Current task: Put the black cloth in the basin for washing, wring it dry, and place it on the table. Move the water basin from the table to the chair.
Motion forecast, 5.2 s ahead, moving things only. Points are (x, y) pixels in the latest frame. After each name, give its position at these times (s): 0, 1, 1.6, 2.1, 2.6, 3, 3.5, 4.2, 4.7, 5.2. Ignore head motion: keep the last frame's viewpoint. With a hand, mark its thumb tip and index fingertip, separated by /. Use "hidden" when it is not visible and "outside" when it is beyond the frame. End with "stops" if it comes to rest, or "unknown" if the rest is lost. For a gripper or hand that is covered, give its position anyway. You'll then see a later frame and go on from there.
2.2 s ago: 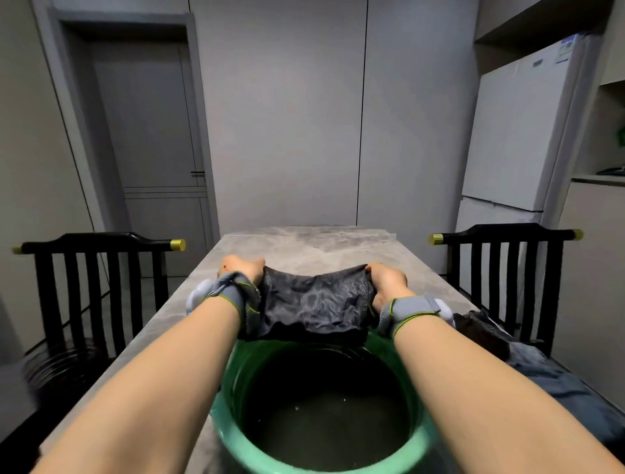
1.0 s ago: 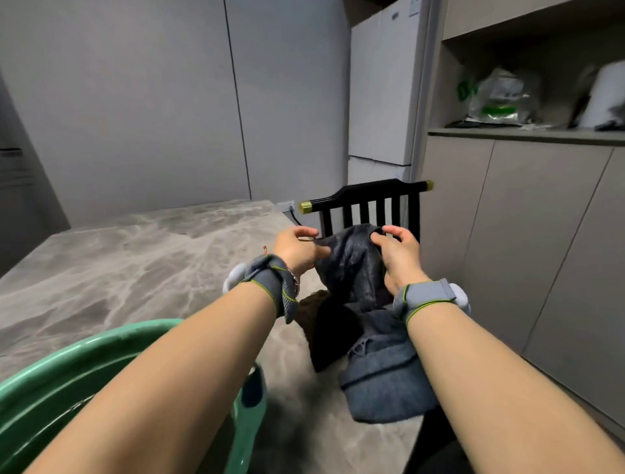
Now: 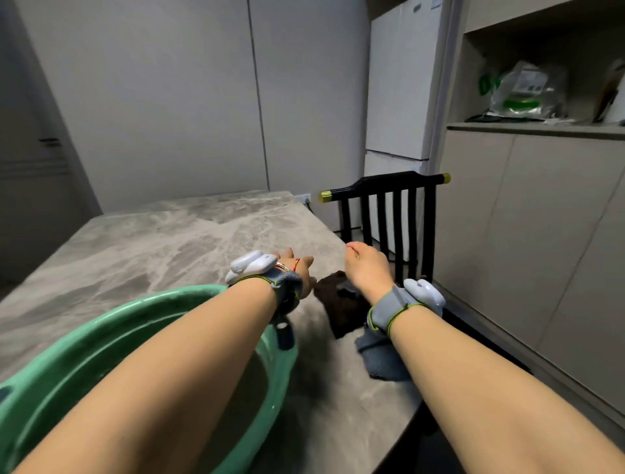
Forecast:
green plastic basin: (146, 391) (146, 391) (210, 439) (268, 323) (419, 250) (474, 279) (443, 317) (434, 328) (439, 321) (439, 321)
left hand: (310, 276)/(308, 250) (135, 316)/(110, 297) (24, 396)/(29, 373) (152, 267)/(143, 252) (344, 207)/(346, 193) (398, 242)/(387, 242) (398, 305)/(385, 304) (392, 327)/(380, 328) (421, 292)/(397, 283) (386, 265)/(366, 259)
right hand: (349, 250)/(342, 262) (188, 310)/(186, 276) (247, 324)/(277, 312) (317, 247)/(339, 248) (472, 193)/(489, 197) (513, 232)/(530, 238) (471, 283)/(473, 283) (453, 306)/(453, 298) (433, 277)/(419, 265) (400, 260)/(383, 248)

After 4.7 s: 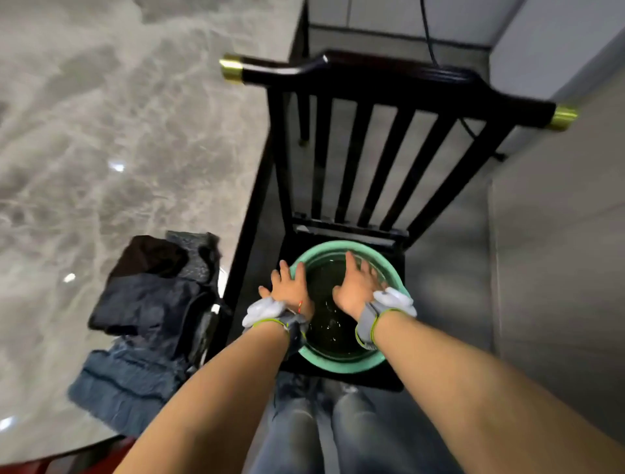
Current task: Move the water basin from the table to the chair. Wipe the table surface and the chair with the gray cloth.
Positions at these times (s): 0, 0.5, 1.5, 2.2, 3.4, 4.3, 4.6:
blue-gray striped cloth: (127, 386) (127, 386) (128, 386) outside (20, 360) (177, 179) (207, 146)
left hand: (305, 291)/(296, 258) (201, 281)/(194, 248) (104, 354)/(88, 330) outside outside (172, 175)/(178, 143) (206, 140)/(209, 112)
right hand: (336, 284)/(350, 248) (237, 279)/(247, 236) (163, 332)/(209, 312) outside (23, 358)/(38, 317) (172, 179)/(207, 165) (213, 144)/(233, 126)

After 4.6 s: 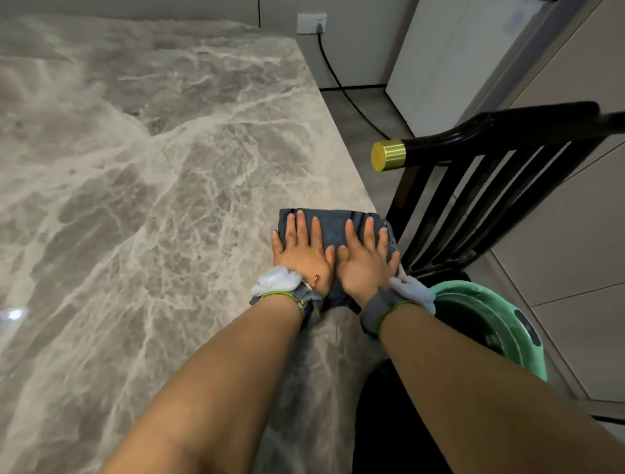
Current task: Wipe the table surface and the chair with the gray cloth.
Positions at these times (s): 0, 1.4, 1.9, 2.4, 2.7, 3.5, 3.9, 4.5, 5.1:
blue-gray striped cloth: (334, 249) outside outside outside outside (173, 230) (177, 177) (169, 260) outside
left hand: (329, 243)/(313, 212) outside outside outside outside (159, 218)/(139, 193) (163, 164)/(156, 141) (153, 255)/(149, 225) outside
right hand: (342, 245)/(349, 218) outside outside outside outside (172, 221)/(179, 194) (175, 167)/(183, 149) (172, 258)/(178, 227) outside

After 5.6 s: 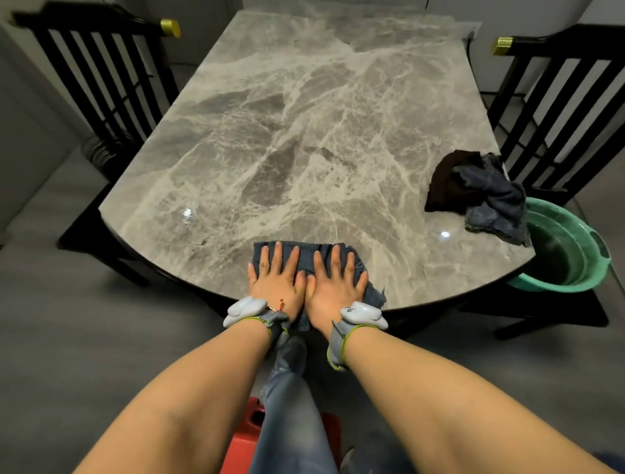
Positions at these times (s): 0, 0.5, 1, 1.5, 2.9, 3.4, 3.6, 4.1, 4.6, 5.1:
blue-gray striped cloth: (308, 276) (290, 192) (289, 104) (294, 73) (239, 181) (184, 247) (185, 245) (193, 236) (221, 172) (248, 107)
left hand: (302, 270)/(293, 242) (284, 181)/(276, 164) (286, 94)/(283, 82) (292, 64)/(288, 54) (232, 173)/(232, 154) (177, 243)/(180, 215) (179, 238)/(180, 212) (189, 225)/(191, 199) (217, 160)/(214, 142) (242, 95)/(238, 83)
right hand: (310, 272)/(318, 246) (291, 182)/(297, 166) (292, 94)/(299, 85) (297, 63)/(304, 51) (240, 178)/(254, 161) (183, 249)/(204, 227) (182, 244)/(205, 224) (194, 232)/(215, 212) (223, 165)/(237, 149) (248, 94)/(257, 90)

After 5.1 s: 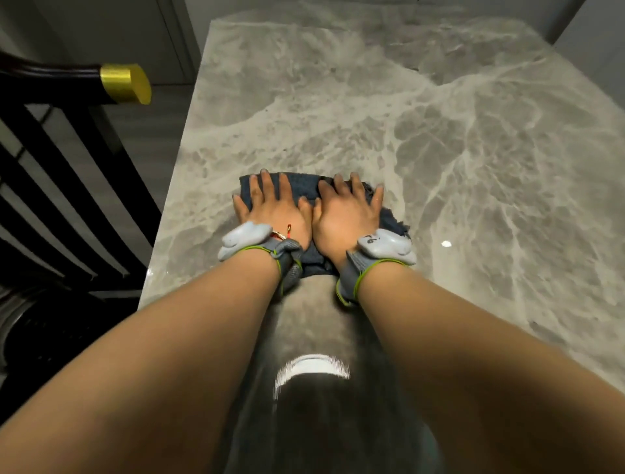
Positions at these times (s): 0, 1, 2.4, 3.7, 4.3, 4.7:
blue-gray striped cloth: (311, 215) (295, 156) outside (235, 108) (233, 165) (208, 355)
left hand: (299, 196)/(279, 168) (287, 147)/(272, 128) outside (221, 99)/(206, 84) (218, 158)/(200, 138) (187, 358)/(167, 309)
right hand: (317, 197)/(322, 179) (302, 147)/(303, 125) outside (236, 96)/(236, 82) (237, 155)/(245, 133) (210, 352)/(224, 298)

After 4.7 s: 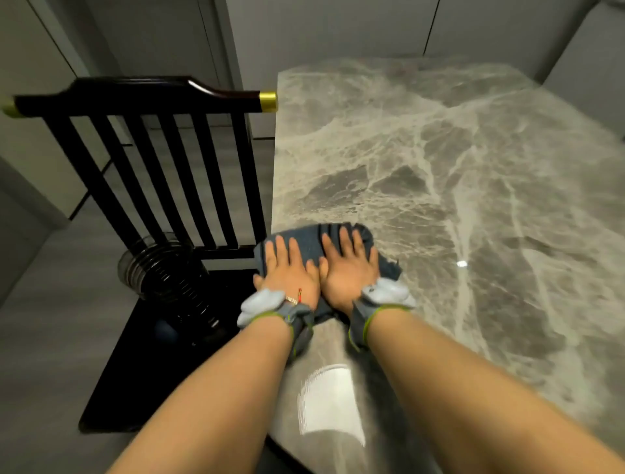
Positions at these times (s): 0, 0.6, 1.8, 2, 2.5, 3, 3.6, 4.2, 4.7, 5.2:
blue-gray striped cloth: (317, 262) (326, 450) (403, 386) (432, 351) (549, 295) (386, 235) (272, 276) (159, 358) (222, 321) (219, 316)
left hand: (308, 259)/(290, 234) (311, 473)/(253, 413) (395, 391)/(375, 338) (424, 350)/(403, 305) (540, 296)/(521, 263) (379, 240)/(364, 217) (275, 279)/(256, 280) (150, 356)/(147, 355) (215, 352)/(211, 331) (204, 342)/(209, 323)
right hand: (321, 256)/(325, 228) outside/(360, 425) (412, 416)/(411, 359) (441, 375)/(438, 325) (556, 309)/(561, 280) (391, 245)/(388, 219) (285, 275)/(285, 250) (179, 347)/(177, 337) (221, 336)/(228, 313) (221, 327)/(223, 311)

